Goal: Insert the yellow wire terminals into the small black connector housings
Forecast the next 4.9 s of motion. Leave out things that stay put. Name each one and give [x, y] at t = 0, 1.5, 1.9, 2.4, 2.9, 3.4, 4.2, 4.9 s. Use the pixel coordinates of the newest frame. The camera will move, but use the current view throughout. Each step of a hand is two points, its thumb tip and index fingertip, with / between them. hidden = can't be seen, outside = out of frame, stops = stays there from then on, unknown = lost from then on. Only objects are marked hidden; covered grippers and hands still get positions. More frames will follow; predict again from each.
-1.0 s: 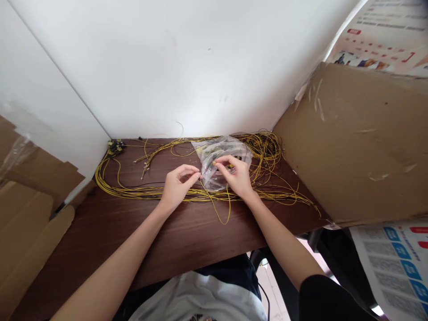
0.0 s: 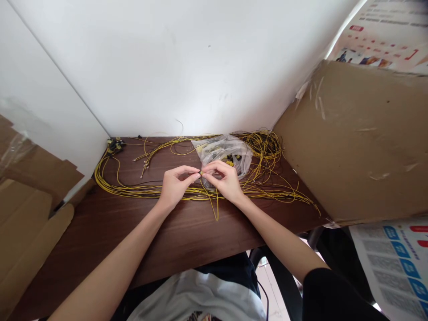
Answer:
right hand: [204, 175]/[202, 174] [204, 179]/[206, 181] [205, 176]/[205, 181] [215, 166]/[213, 165] [231, 160]/[229, 160] [232, 164]/[228, 164] [231, 158]/[228, 159] [209, 170]/[207, 168]

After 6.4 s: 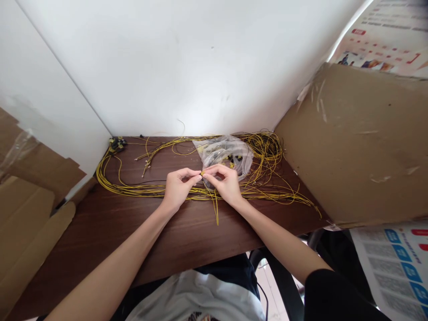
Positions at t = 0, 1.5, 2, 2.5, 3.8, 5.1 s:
right hand: [205, 175]/[204, 176] [204, 176]/[205, 177] [207, 173]/[208, 173] [207, 173]/[206, 169] stops

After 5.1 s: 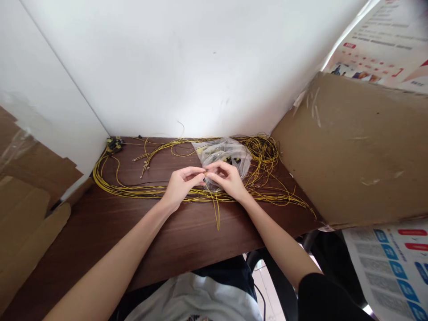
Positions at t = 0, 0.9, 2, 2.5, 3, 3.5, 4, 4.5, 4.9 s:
single yellow wire: [218, 227] [211, 224] [209, 226] [213, 222] [213, 222] [215, 224] [212, 221] [212, 221] [215, 226]
left hand: [207, 175]/[206, 172] [197, 170]/[197, 169] [205, 175]/[202, 171] [205, 178]/[202, 173] [203, 178]/[203, 175] [203, 179]/[202, 175] [202, 178]/[202, 173] stops
right hand: [207, 174]/[206, 170] [222, 168]/[218, 166] [206, 170]/[204, 171] [206, 173]/[203, 173] stops

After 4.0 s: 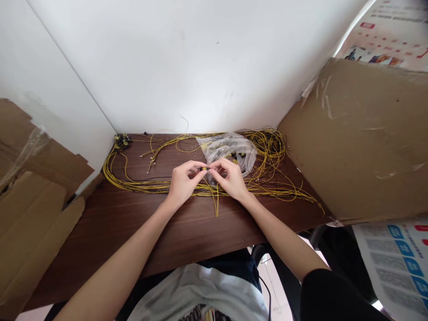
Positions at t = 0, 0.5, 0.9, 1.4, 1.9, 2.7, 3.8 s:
single yellow wire: [217, 215] [218, 215] [220, 219] [208, 225] [224, 159] [241, 181] [200, 186]
small black connector housing: [208, 168] [208, 168] [208, 168] [193, 158] hidden hidden hidden
left hand: [207, 173]/[207, 167] [207, 172]/[207, 168] [206, 171]/[210, 167] [194, 160]/[197, 155] [126, 140]/[124, 135] [122, 145]/[127, 143] [143, 160]/[149, 163]
right hand: [211, 170]/[209, 170] [211, 170]/[209, 171] [209, 170]/[209, 170] [194, 181]/[189, 174] [254, 161]/[248, 174] [320, 169]/[314, 175] [276, 173]/[275, 174]

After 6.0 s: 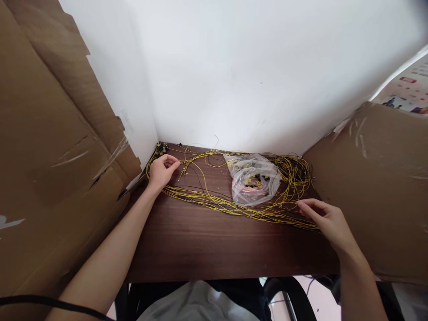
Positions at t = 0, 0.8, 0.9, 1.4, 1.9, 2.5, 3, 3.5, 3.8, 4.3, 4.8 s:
single yellow wire: [221, 201] [230, 200] [230, 200] [230, 201] hidden hidden hidden hidden hidden hidden hidden
long bundle of yellow and black wires: [221, 205] [221, 205] [221, 205] [221, 205] [221, 205] [224, 204] [222, 204] [223, 203] [225, 203] [228, 206] [229, 207]
left hand: [180, 163]/[177, 163] [172, 165]/[171, 171] [170, 166]/[169, 167] [167, 170]/[171, 169] [210, 187]/[211, 181] [219, 204]/[216, 202] [218, 200]/[216, 203] [222, 207]/[216, 207] [223, 204]/[216, 208] [222, 202]/[213, 213] [220, 203]/[209, 213]
right hand: [299, 205]/[297, 205] [306, 216]/[304, 218] [305, 216]/[303, 219] [302, 216]/[301, 219] [292, 210]/[290, 206] [236, 217]/[230, 205] [225, 208]/[224, 208] [227, 206]/[226, 207] [226, 208]/[225, 204] [257, 215]/[255, 224] [314, 222]/[311, 228]

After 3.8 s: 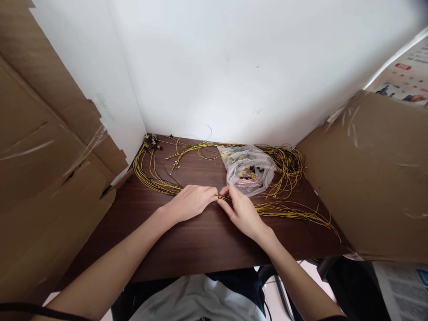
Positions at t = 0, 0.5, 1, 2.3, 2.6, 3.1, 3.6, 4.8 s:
long bundle of yellow and black wires: [219, 196] [223, 200] [224, 201] [225, 211] [219, 210] stops
left hand: [218, 198]/[210, 202] [217, 196]/[208, 207] [215, 197]/[204, 207] [213, 198]/[201, 204] [191, 171]/[187, 170] [179, 159]/[177, 161] [184, 158]/[183, 159] [181, 159]/[182, 157]
right hand: [220, 201]/[220, 197] [252, 207]/[250, 216] [307, 212]/[304, 217] [313, 203]/[308, 200] [314, 200]/[315, 189] [205, 178]/[198, 179] [183, 151]/[181, 151] [197, 161]/[196, 161]

